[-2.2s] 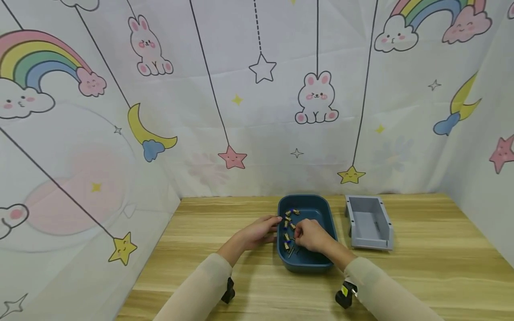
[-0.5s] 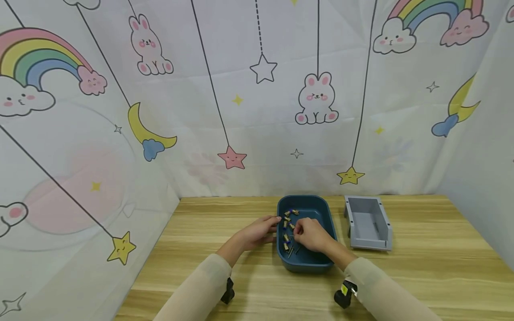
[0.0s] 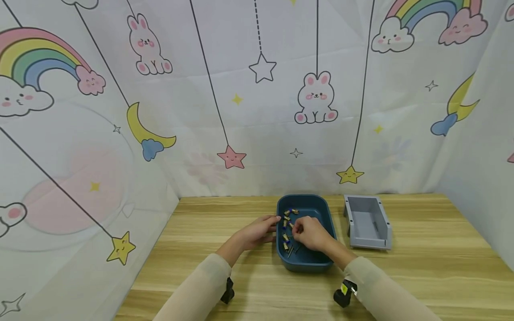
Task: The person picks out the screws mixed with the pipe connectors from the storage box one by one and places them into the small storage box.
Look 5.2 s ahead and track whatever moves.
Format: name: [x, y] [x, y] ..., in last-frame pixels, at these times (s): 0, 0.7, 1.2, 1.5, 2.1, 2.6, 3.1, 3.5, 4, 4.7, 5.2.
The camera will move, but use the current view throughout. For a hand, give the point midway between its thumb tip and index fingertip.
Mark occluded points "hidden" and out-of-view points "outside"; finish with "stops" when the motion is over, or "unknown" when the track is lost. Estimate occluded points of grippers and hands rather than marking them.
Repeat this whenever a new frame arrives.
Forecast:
thin dark metal screw: [292, 236] [290, 235] [290, 233] [290, 232] [294, 231] [298, 229] [303, 228] [306, 228] [310, 226] [315, 223] [316, 221]
right hand: [290, 233] [288, 233] [287, 231] [288, 230] [292, 229] [297, 227] [301, 226] [305, 226] [307, 224] [312, 222] [313, 220]

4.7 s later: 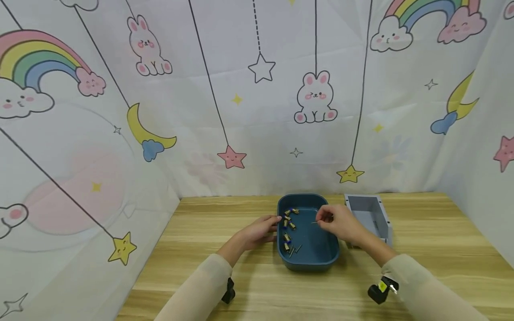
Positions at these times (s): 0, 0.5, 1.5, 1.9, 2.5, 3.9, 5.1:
thin dark metal screw: [315, 222] [316, 221] [322, 220] [325, 220] [331, 218] [348, 210] [358, 210]
right hand: [312, 221] [313, 219] [320, 219] [323, 219] [329, 216] [345, 208] [355, 208]

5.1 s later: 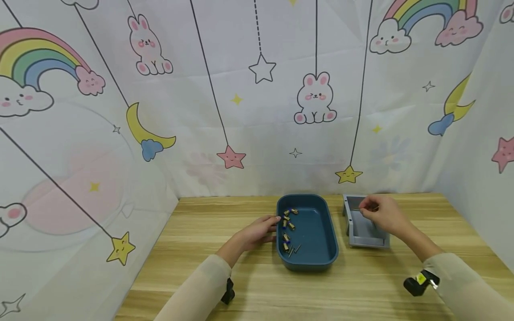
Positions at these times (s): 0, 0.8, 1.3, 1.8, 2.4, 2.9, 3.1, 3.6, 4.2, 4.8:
thin dark metal screw: [357, 210] [357, 210] [364, 231] stops
right hand: [354, 209] [353, 210] [352, 209] [349, 211] [342, 212] [336, 212] [334, 214] [326, 216] [318, 218] [312, 220]

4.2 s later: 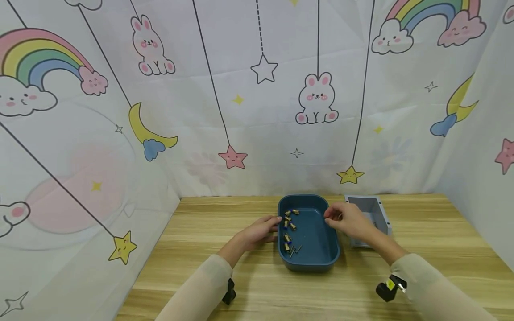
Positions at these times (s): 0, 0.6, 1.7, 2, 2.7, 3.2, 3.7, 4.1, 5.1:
right hand: [320, 218] [314, 220] [308, 224] [304, 226] [299, 228] [295, 232] [293, 234] [293, 236] [292, 242]

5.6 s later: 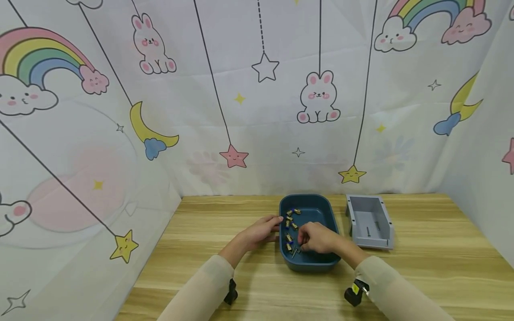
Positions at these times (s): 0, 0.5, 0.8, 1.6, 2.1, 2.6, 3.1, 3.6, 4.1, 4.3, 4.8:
thin dark metal screw: [300, 251] [300, 250] [299, 250] [297, 246] [296, 244] [296, 240] [295, 237] [295, 233] [295, 230] [296, 228] [302, 226]
right hand: [296, 245] [296, 247] [297, 247] [296, 244] [295, 242] [294, 239] [293, 237] [292, 235] [293, 230] [294, 228] [301, 225]

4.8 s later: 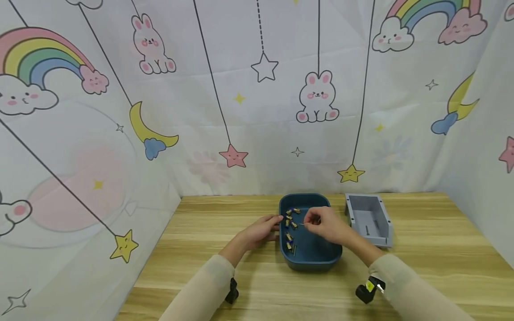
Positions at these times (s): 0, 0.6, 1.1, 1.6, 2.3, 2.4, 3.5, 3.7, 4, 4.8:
thin dark metal screw: [302, 225] [308, 223] [314, 222] [319, 219] [324, 217] [325, 216] [334, 213] [336, 212] [339, 212] [344, 211]
right hand: [300, 224] [306, 223] [312, 223] [317, 219] [322, 217] [322, 216] [331, 213] [333, 212] [336, 213] [340, 211]

